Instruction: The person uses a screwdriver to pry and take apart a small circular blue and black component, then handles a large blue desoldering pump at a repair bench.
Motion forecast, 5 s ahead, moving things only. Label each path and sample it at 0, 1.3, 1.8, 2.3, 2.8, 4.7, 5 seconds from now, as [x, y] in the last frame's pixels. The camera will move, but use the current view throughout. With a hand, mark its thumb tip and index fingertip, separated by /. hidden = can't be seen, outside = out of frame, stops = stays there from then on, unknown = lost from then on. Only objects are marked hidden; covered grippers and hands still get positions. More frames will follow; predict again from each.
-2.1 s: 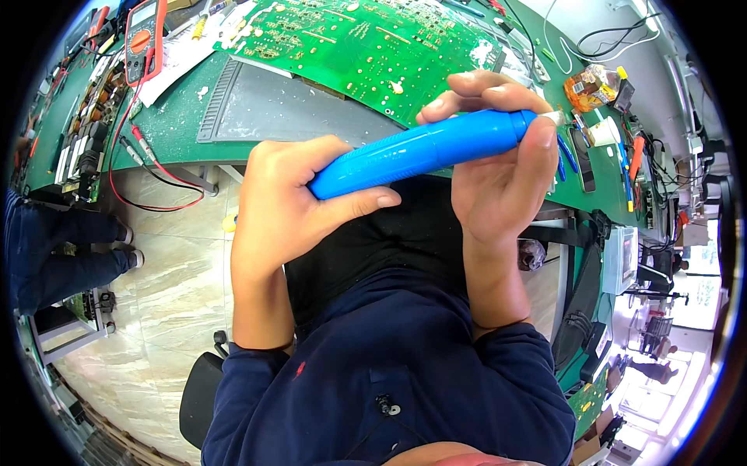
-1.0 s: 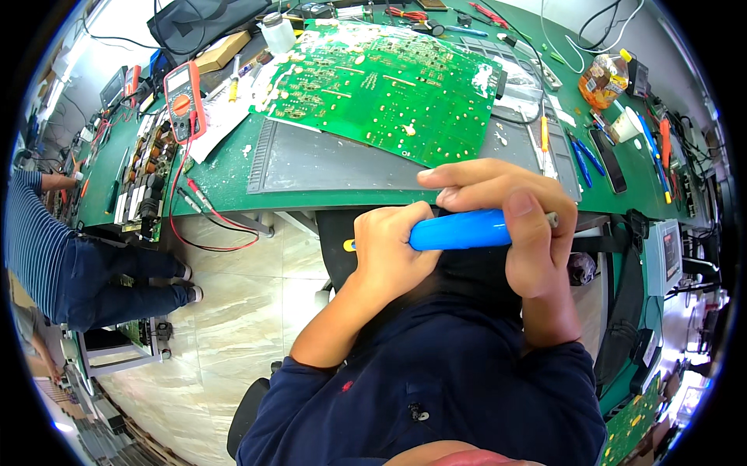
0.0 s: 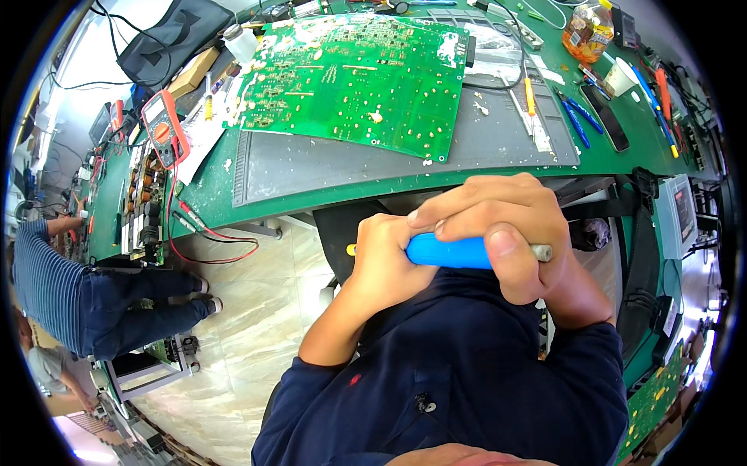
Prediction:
blue desoldering pump: [430, 250] [443, 280] [444, 249] [443, 251] [453, 251] [491, 265] [492, 251]
left hand: [441, 242]/[444, 234] [455, 248]/[449, 231] [443, 237]/[440, 231] [443, 244]/[443, 235] [456, 250]/[453, 236] [486, 280]/[486, 229] [482, 273]/[474, 236]
right hand: [478, 234]/[457, 237] [474, 281]/[456, 236] [491, 213]/[466, 225] [483, 215]/[460, 221] [515, 217]/[466, 223] [558, 184]/[521, 220] [605, 164]/[526, 189]

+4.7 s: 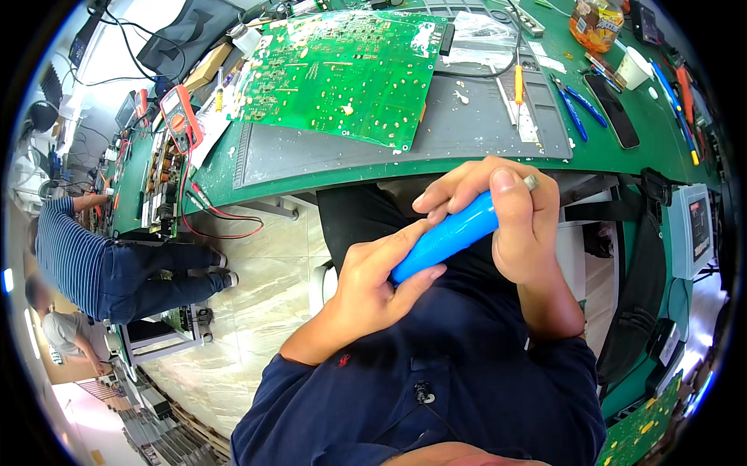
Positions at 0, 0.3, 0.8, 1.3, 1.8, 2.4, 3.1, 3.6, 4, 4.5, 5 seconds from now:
blue desoldering pump: [426, 253] [426, 238] [424, 243] [372, 234] [372, 245] [387, 264] [378, 284] [372, 260] [395, 251] [396, 230] [394, 232]
left hand: [436, 269]/[434, 217] [435, 262]/[428, 223] [449, 251]/[442, 222] [397, 236]/[394, 224] [394, 245]/[389, 232] [408, 290]/[386, 254] [402, 301]/[377, 270] [410, 286]/[398, 247] [430, 276]/[418, 258] [427, 242]/[423, 223] [426, 248]/[417, 215]
right hand: [494, 171]/[455, 208] [555, 148]/[453, 176] [417, 173]/[409, 209] [340, 224]/[355, 232] [335, 241]/[348, 241] [409, 223]/[391, 235] [407, 253]/[389, 265] [420, 191]/[362, 224] [434, 154]/[386, 197] [387, 144]/[374, 185] [421, 158]/[388, 191]

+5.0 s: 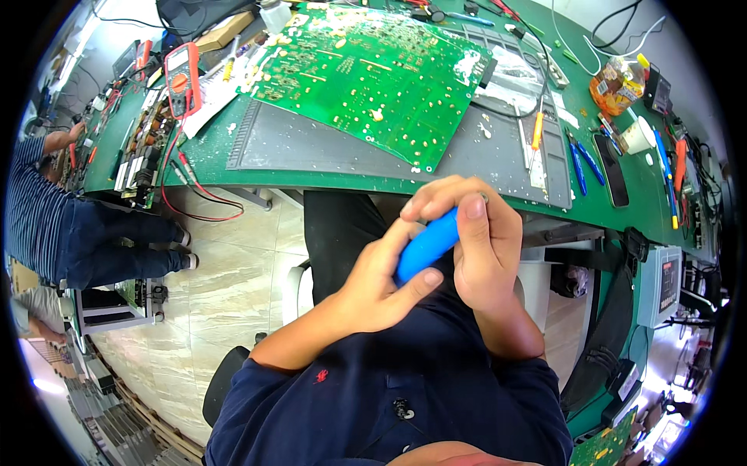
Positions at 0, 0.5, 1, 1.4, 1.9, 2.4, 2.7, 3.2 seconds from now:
blue desoldering pump: [418, 255] [409, 259] [397, 265] [399, 277] [479, 219] [332, 221] [254, 129] [205, 111]
left hand: [437, 273]/[433, 239] [434, 257]/[430, 252] [423, 264]/[422, 265] [428, 272]/[428, 260] [398, 353]/[391, 330] [291, 280]/[285, 136] [150, 113]/[225, 54] [213, 71]/[214, 79]
right hand: [477, 194]/[429, 215] [419, 202]/[408, 234] [400, 219]/[395, 242] [402, 247]/[393, 259] [634, 193]/[596, 189] [518, 175]/[476, 164] [567, 130]/[542, 121] [529, 22]/[515, 24]

